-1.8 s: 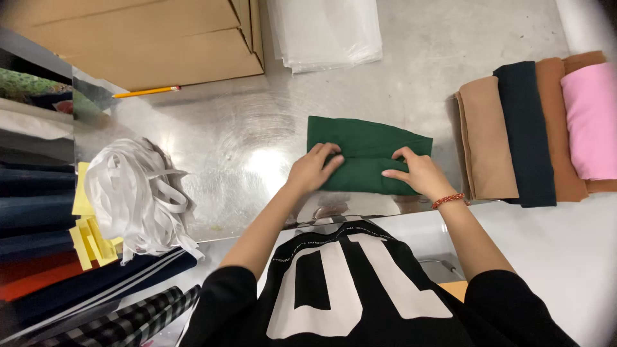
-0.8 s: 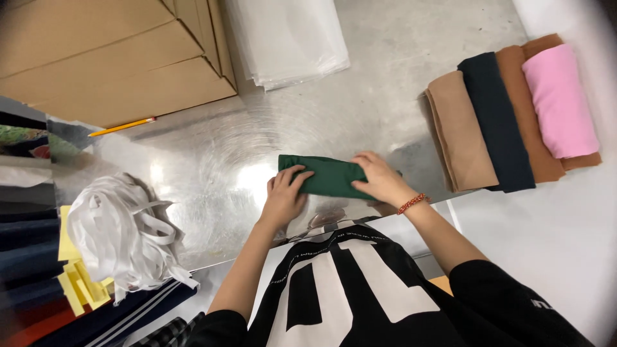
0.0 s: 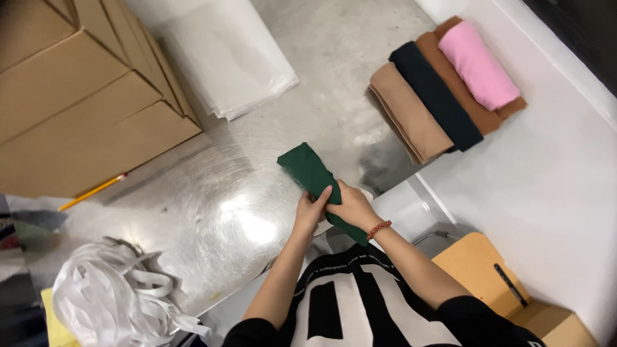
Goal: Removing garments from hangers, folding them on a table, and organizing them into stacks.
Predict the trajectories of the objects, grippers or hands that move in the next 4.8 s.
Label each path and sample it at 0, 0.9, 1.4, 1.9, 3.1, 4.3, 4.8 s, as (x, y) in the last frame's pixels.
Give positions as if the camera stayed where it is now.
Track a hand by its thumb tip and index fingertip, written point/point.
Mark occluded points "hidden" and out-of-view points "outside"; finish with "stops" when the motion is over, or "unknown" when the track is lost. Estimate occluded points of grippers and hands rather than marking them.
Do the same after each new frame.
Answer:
dark green garment: (318, 183) (402, 150) (470, 64) (403, 94) (392, 112) (386, 116) (411, 107)
left hand: (335, 184)/(323, 190) (362, 122)/(346, 126) (438, 23)/(423, 24) (384, 62)/(346, 75) (392, 119)/(357, 98) (396, 131)/(364, 124) (410, 107)/(383, 84)
right hand: (323, 208)/(330, 191) (436, 169)/(430, 138) (497, 102)/(493, 84) (426, 125)/(412, 119) (414, 152)/(403, 144) (421, 115)/(410, 103) (434, 110)/(433, 89)

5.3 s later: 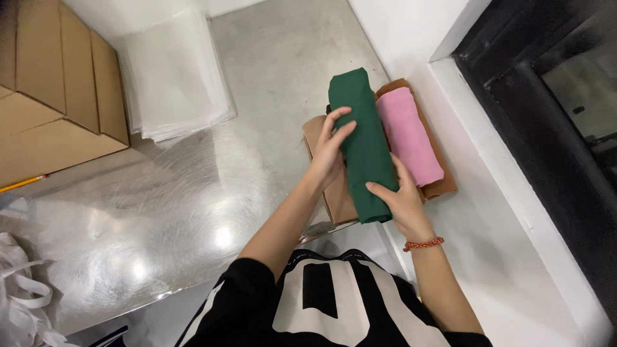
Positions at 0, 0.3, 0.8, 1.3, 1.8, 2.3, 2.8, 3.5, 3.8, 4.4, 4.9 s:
dark green garment: (363, 145) (377, 156) (372, 149) hidden hidden hidden hidden hidden hidden hidden hidden
left hand: (350, 122)/(346, 108) (373, 116)/(359, 92) (326, 136)/(313, 122) outside outside unknown
right hand: (366, 181)/(387, 151) (398, 192)/(419, 160) (329, 194)/(328, 177) (148, 320)/(131, 310) outside outside unknown

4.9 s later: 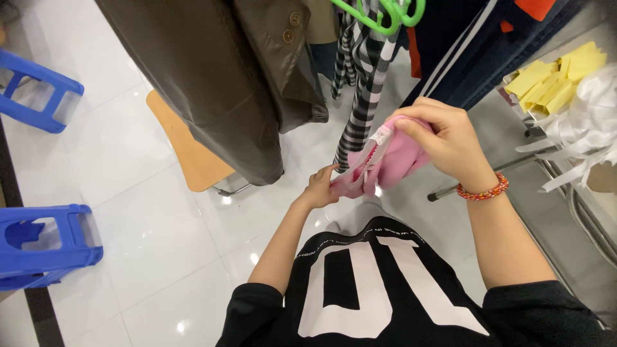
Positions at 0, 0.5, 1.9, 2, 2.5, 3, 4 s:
pink leggings with lace trim: (390, 159) (470, 194) (587, 339) (594, 334) outside outside outside
left hand: (335, 198)/(339, 167) (356, 175)/(346, 182) outside outside outside outside (563, 306)/(574, 315)
right hand: (395, 121)/(387, 123) (591, 154)/(580, 155) outside outside outside outside outside

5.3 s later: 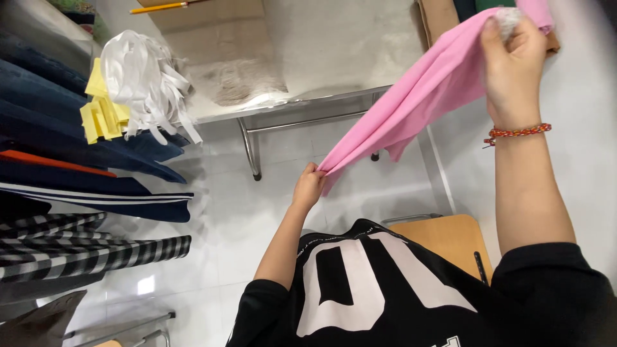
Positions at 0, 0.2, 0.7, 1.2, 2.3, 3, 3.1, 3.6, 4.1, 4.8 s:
pink leggings with lace trim: (419, 96) (415, 98) (395, 96) (347, 43) outside outside (362, 1) (356, 31) (348, 42) (335, 24)
left hand: (322, 179)/(323, 173) (321, 176)/(323, 176) (249, 147)/(245, 145) (184, 90)/(189, 92) outside outside outside (222, 12)/(224, 13) (194, 39)/(197, 35) outside
right hand: (470, 26)/(468, 28) (485, 11)/(485, 15) (464, 17)/(462, 20) outside outside (369, 63)/(370, 57) (373, 69)/(373, 62) (393, 86)/(384, 88) (367, 91)/(364, 78) (360, 89)/(354, 81)

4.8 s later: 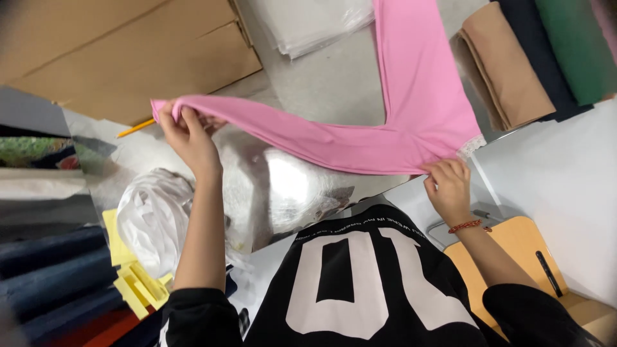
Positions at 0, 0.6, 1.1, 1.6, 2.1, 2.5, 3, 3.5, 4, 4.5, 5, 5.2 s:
pink leggings with lace trim: (405, 133) (424, 71) (419, 81) (401, 85) (348, 92) (331, 100) (307, 112) (298, 121) (306, 110) (343, 113) (349, 106) (355, 94)
left hand: (186, 109)/(187, 107) outside (398, 104)/(380, 91) (365, 134)/(344, 110) (296, 144)/(273, 113) (297, 137)/(280, 115) (295, 149)/(280, 131) (256, 185)/(229, 176) (303, 148)/(287, 127) (314, 144)/(297, 120) (278, 168)/(266, 165) (300, 163)/(287, 163)
right hand: (430, 175)/(420, 166) (442, 174)/(437, 179) (438, 175)/(430, 164) (380, 181)/(379, 160) (437, 80)/(438, 77) (434, 26)/(433, 43) (350, 72)/(355, 68) (314, 148)/(301, 127) (324, 122)/(319, 100) (393, 105)/(396, 90) (350, 131)/(341, 108) (363, 105)/(353, 81)

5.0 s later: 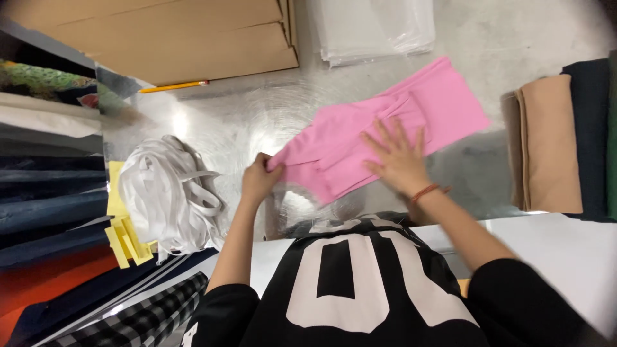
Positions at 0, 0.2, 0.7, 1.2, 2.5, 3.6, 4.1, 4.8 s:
pink leggings with lace trim: (371, 133) (381, 125) (382, 116) (394, 117) (408, 153) (401, 148) (398, 142) (396, 138)
left hand: (284, 169)/(273, 162) (304, 176)/(293, 169) (314, 159)/(309, 163) (331, 144)/(334, 126) (368, 194)/(371, 178) (376, 163)/(369, 158) (378, 172)/(372, 146) (380, 133)/(362, 134)
right hand: (363, 161)/(362, 134) (384, 140)/(384, 110) (341, 183)/(342, 157) (331, 205)/(332, 183) (421, 207)/(423, 206) (384, 196)/(394, 173) (399, 160)/(401, 150) (381, 159)/(394, 139)

